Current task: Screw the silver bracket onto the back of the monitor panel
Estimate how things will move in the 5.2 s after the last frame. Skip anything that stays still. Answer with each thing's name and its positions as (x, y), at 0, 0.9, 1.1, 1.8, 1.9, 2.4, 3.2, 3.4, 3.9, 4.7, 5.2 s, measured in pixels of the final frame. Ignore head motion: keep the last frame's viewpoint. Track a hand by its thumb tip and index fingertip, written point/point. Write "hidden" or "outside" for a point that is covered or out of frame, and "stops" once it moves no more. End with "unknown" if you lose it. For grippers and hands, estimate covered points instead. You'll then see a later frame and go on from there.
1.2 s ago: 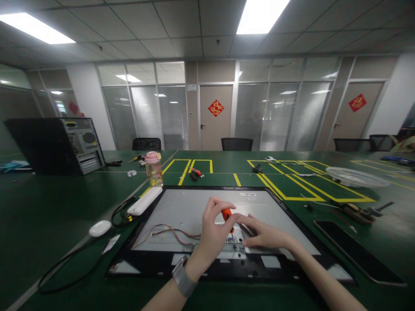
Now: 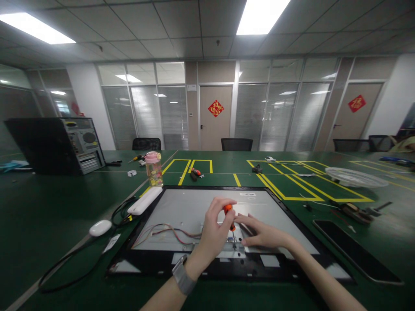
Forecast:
left hand: (231, 209)/(234, 205) (228, 208)/(234, 199) (236, 215)/(237, 209) (223, 206)/(231, 197) (227, 206)/(231, 198) (230, 208)/(231, 198) (227, 207)/(233, 199) (231, 210)/(233, 203) (230, 210)/(232, 201) (229, 209)/(233, 209) (230, 208)/(233, 208)

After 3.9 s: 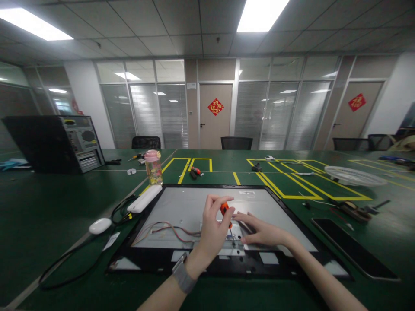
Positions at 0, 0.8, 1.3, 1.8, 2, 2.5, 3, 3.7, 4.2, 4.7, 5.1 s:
left hand: (230, 208)/(232, 200) (228, 207)/(233, 207) (229, 207)/(232, 206) (229, 206)/(233, 202) (225, 206)/(234, 202) (231, 210)/(235, 207) (230, 209)/(234, 206) (226, 205)/(233, 201) (232, 210)/(235, 204) (230, 208)/(233, 202) (222, 205)/(231, 200)

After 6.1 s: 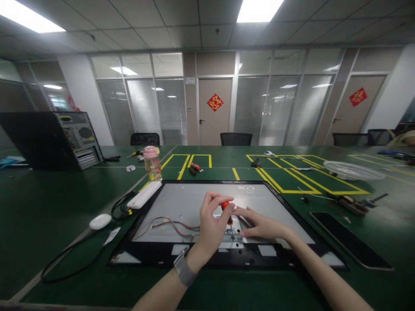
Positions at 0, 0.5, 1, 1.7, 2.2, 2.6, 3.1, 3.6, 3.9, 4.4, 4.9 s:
left hand: (230, 203)/(232, 200) (238, 210)/(236, 205) (225, 203)/(233, 192) (228, 204)/(232, 193) (225, 202)/(230, 192) (223, 202)/(232, 198) (220, 201)/(230, 198) (222, 201)/(232, 198) (227, 203)/(230, 196) stops

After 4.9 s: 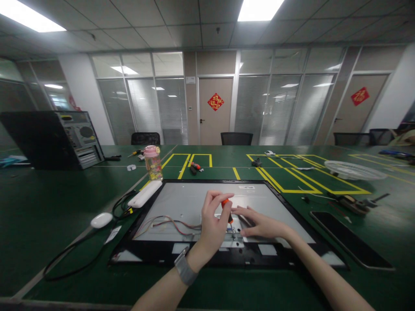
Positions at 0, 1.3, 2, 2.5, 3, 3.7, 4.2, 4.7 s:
left hand: (228, 202)/(232, 197) (225, 201)/(233, 197) (225, 199)/(231, 194) (224, 200)/(232, 192) (227, 201)/(231, 188) (232, 204)/(231, 201) (230, 202)/(232, 196) (231, 202)/(233, 198)

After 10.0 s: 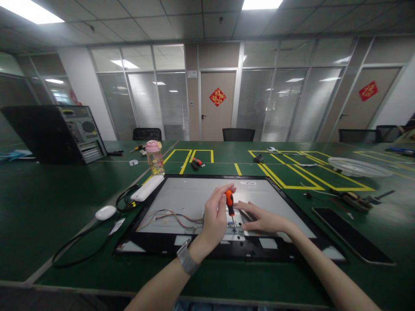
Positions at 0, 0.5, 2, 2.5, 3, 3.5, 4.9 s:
left hand: (225, 194)/(233, 187) (224, 195)/(234, 189) (226, 195)/(232, 186) (226, 197)/(233, 189) (233, 198)/(233, 192) (233, 198)/(236, 192) (228, 197)/(234, 186)

